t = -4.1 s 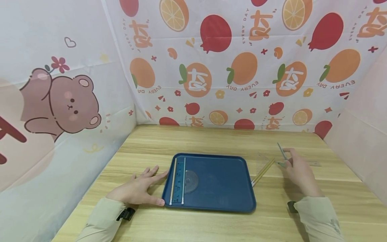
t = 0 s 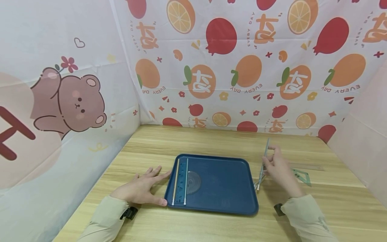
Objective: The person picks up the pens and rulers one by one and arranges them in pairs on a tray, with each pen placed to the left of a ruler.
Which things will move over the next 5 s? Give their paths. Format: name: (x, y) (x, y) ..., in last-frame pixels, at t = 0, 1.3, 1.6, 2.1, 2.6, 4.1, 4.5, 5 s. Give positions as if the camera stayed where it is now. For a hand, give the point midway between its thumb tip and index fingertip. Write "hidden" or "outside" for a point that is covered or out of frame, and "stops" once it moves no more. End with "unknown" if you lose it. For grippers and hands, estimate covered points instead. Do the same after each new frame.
light blue pencil: (263, 165) (251, 167) (249, 167) (245, 168) (238, 171) (224, 175) (221, 176) (216, 178)
right hand: (256, 153) (241, 154) (240, 155) (234, 156) (228, 159) (213, 161) (209, 162) (205, 163)

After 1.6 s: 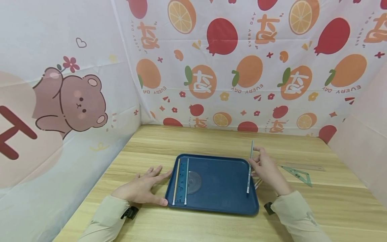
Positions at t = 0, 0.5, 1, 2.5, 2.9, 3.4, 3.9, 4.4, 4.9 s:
light blue pencil: (250, 167) (245, 168) (239, 171) (225, 175) (221, 176) (217, 178) (211, 181) (207, 183) (206, 183)
right hand: (241, 155) (235, 156) (229, 159) (213, 161) (210, 162) (206, 163) (199, 166) (194, 168) (192, 169)

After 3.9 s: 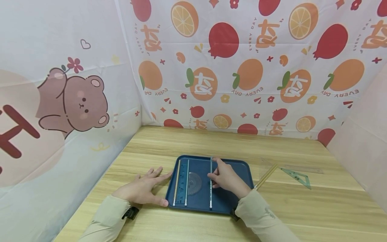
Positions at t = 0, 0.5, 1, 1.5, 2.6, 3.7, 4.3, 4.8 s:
light blue pencil: (211, 182) (207, 184) (206, 184) stops
right hand: (199, 167) (195, 169) (193, 170) (191, 171) (190, 172) (190, 172) (197, 170) (212, 167)

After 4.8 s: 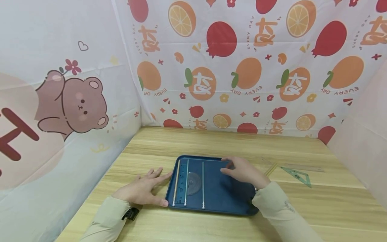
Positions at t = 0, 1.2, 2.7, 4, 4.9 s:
right hand: (211, 167) (255, 153) (283, 163) (291, 172) (292, 175)

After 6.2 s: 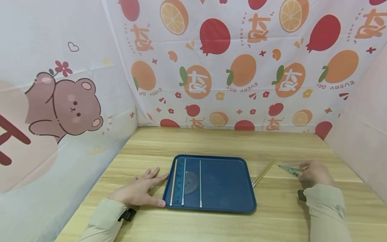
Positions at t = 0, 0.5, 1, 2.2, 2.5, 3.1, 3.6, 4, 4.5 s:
green transparent triangle ruler: (295, 172) (295, 172) (294, 171) (293, 169) (293, 169) (291, 164) (285, 160) (284, 155) (280, 155)
right hand: (292, 174) (291, 173) (290, 173) (290, 167) (290, 167) (291, 163) (284, 160) (282, 160) (279, 158)

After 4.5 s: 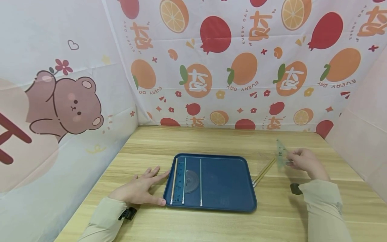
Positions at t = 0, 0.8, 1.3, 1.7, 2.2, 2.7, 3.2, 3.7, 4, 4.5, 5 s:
green transparent triangle ruler: (281, 154) (276, 155) (272, 155) (270, 154) (267, 154) (264, 154) (258, 153) (254, 154) (251, 155) (248, 157) (241, 161)
right hand: (279, 157) (273, 156) (270, 155) (268, 155) (265, 155) (261, 154) (256, 154) (251, 154) (248, 155) (245, 156) (238, 161)

